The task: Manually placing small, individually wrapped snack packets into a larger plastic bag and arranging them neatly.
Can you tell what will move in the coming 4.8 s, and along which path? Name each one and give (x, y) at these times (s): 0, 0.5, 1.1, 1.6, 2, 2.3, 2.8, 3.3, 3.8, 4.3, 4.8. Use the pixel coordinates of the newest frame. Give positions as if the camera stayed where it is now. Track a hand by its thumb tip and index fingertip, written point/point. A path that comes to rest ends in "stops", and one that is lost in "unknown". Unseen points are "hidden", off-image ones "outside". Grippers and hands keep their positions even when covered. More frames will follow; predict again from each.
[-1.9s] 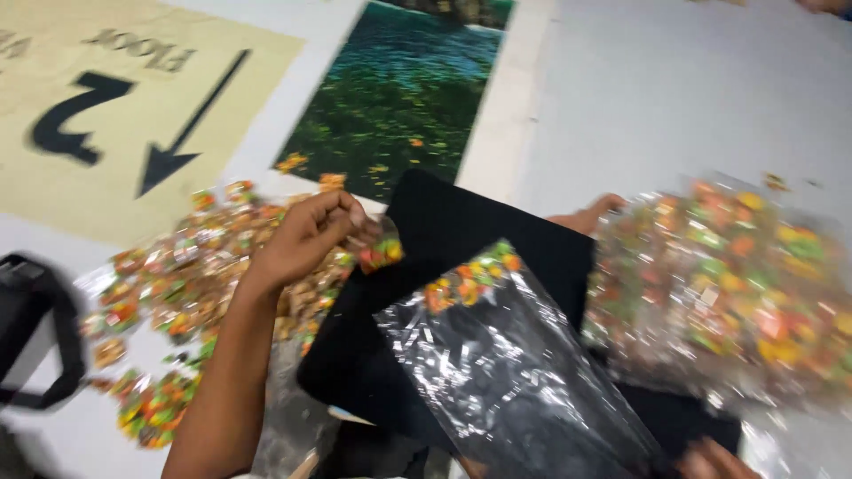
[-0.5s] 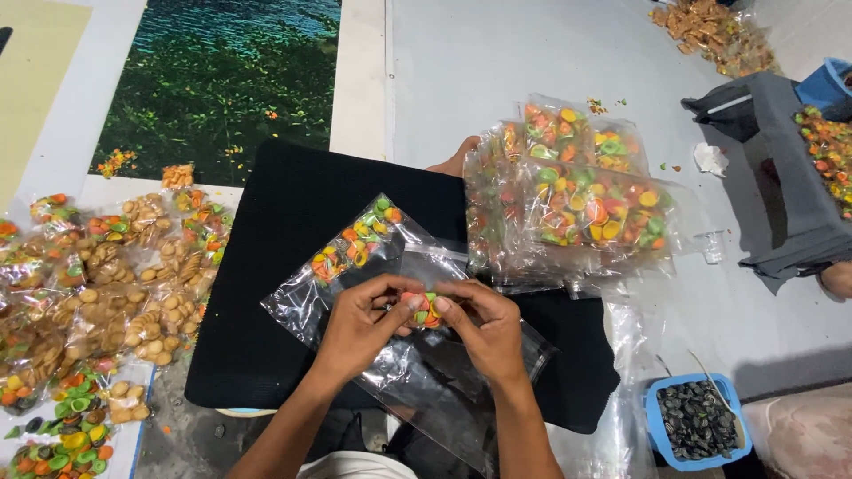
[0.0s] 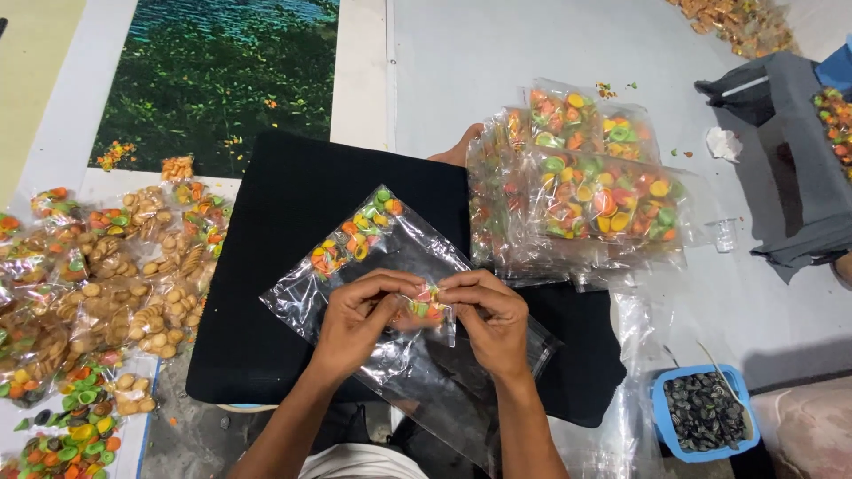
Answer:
large clear plastic bag: (406, 319) (406, 319) (406, 319) (406, 319) (406, 319) (419, 305) (415, 309) (410, 324) (387, 326) (377, 341) (382, 338)
small colorful snack packet: (425, 305) (425, 301) (426, 279) (428, 309) (495, 334) (593, 375) (517, 361) (433, 360) (307, 316) (265, 309) (244, 282)
left hand: (405, 296)/(419, 292) (416, 305)/(414, 290) (411, 295)/(397, 278) (425, 329)/(419, 296) (456, 361)/(453, 320) (489, 381)/(485, 365) (474, 459)/(480, 446) outside/(441, 415) (394, 442)/(404, 422) (383, 435)/(384, 434) (386, 447)/(387, 436)
right hand: (445, 297)/(439, 294) (459, 289)/(443, 272) (430, 288)/(434, 270) (443, 330)/(457, 283) (509, 358)/(519, 332) (600, 396)/(611, 382) (525, 383)/(525, 363) (459, 379)/(452, 354) (348, 344)/(338, 314) (318, 336)/(295, 312) (290, 332)/(271, 295)

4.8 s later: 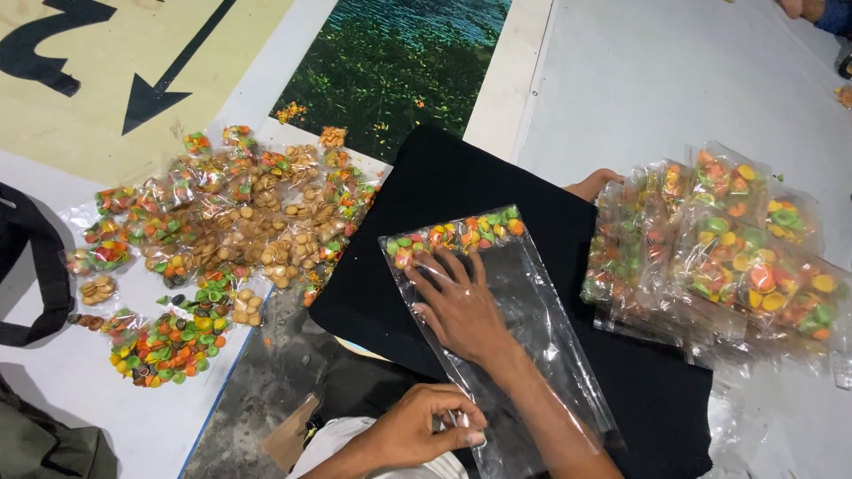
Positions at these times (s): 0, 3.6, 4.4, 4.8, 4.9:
large clear plastic bag: (495, 339) (525, 336) stops
small colorful snack packet: (405, 249) (419, 264) stops
small colorful snack packet: (197, 142) (421, 246) (516, 422) (503, 441) (498, 441)
left hand: (477, 440)/(479, 431) (381, 215)/(382, 219) (485, 396)/(494, 387) (477, 402)/(487, 395) (473, 399)/(488, 388)
right hand: (416, 305)/(409, 269) (665, 429)/(696, 417) (508, 412)/(513, 394) stops

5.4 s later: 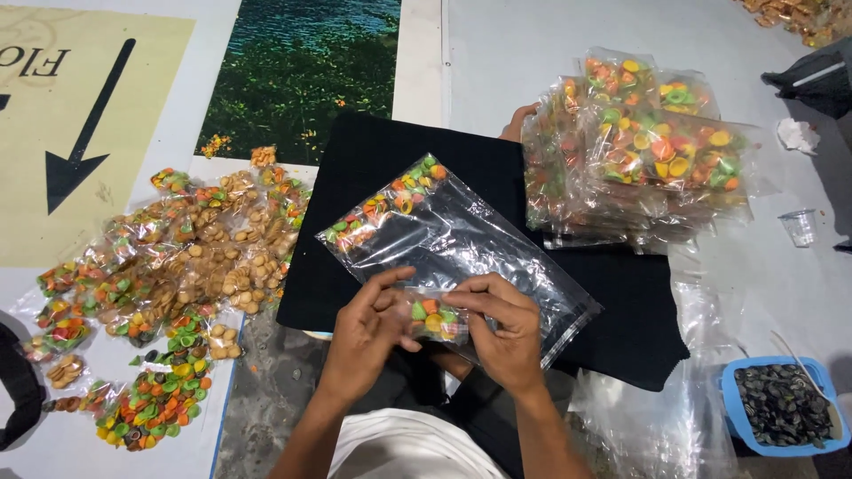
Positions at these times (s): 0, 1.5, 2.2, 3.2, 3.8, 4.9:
large clear plastic bag: (457, 262) (471, 263) (499, 272) (487, 285) (481, 279) (476, 281)
small colorful snack packet: (433, 318) (628, 343) (570, 330) (490, 243) (464, 196) (473, 190)
left hand: (412, 318)/(414, 272) (563, 354)/(544, 318) (563, 325)/(558, 323) (488, 368)/(514, 332) (478, 363)/(511, 336) (453, 362)/(481, 326)
right hand: (468, 317)/(444, 301) (634, 343)/(643, 334) (586, 346)/(580, 332) (497, 296)/(494, 259) (459, 251)/(466, 210) (516, 342)/(509, 296)

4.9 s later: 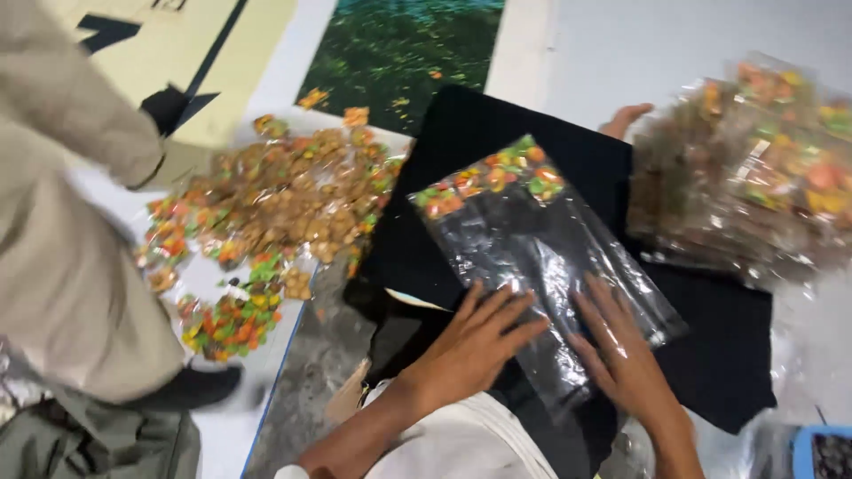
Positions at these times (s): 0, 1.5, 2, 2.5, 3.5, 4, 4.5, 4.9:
large clear plastic bag: (543, 273) (533, 251) stops
small colorful snack packet: hidden (318, 136) (301, 131) (398, 76) (570, 156) (577, 157) (585, 165) (579, 165)
left hand: (502, 350)/(541, 320) (314, 144)/(320, 125) (320, 144)/(317, 133) (393, 77)/(398, 64) (570, 156)/(572, 146) (579, 167)/(576, 145) (581, 164)/(586, 151) (575, 168)/(579, 157)

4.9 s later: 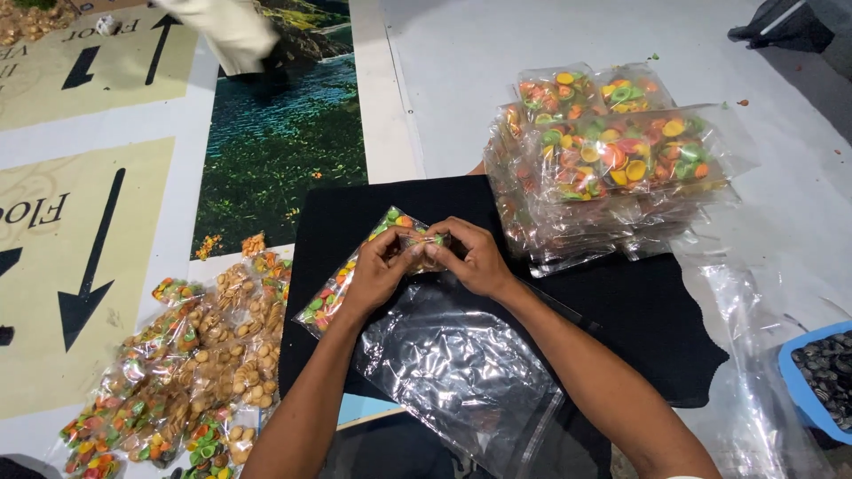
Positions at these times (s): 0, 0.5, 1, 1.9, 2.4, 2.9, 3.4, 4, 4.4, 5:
left hand: (421, 249)/(423, 235) (421, 248)/(416, 222) (422, 255)/(421, 227) (418, 248)/(415, 229) (418, 247)/(402, 236) (423, 250)/(422, 236) (413, 244)/(420, 242) (429, 257)/(433, 243) (420, 245)/(419, 235) (418, 246)/(425, 236)
right hand: (428, 246)/(426, 241) (430, 248)/(426, 232) (428, 249)/(427, 237) (426, 248)/(428, 239) (429, 243)/(434, 232) (429, 251)/(433, 242) (423, 249)/(424, 229) (428, 242)/(430, 213) (427, 242)/(427, 229) (426, 239)/(422, 228)

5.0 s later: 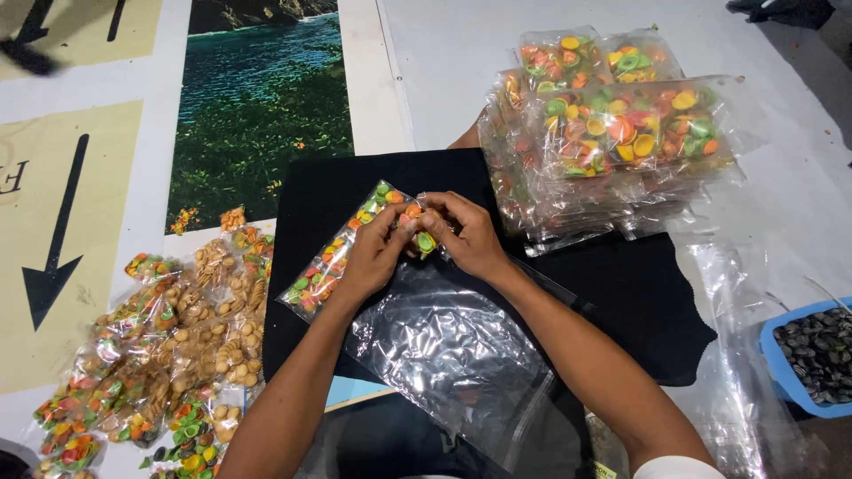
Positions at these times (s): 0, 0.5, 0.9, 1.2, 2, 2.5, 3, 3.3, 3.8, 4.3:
large clear plastic bag: (426, 315) (426, 315) (426, 315) (426, 315) (426, 315) (426, 315) (437, 296) (432, 291) (437, 290) (429, 297)
small colorful snack packet: (419, 229) (415, 218) (408, 213) (409, 213) (423, 221) (442, 191) (655, 352) (622, 341) (577, 361) (542, 363)
left hand: (414, 222)/(421, 212) (420, 228)/(413, 208) (414, 220)/(406, 216) (417, 219)/(415, 232) (417, 221)/(419, 240) (387, 204)/(401, 205) (512, 360)/(503, 337) (531, 362)/(514, 337) (518, 337)/(511, 341) (504, 339)/(501, 343)
right hand: (423, 215)/(418, 203) (421, 222)/(419, 197) (417, 230)/(417, 205) (422, 222)/(418, 214) (421, 224)/(413, 205) (431, 205)/(433, 186) (662, 366)/(670, 344) (631, 355)/(644, 339) (590, 373)/(586, 359) (551, 373)/(544, 355)

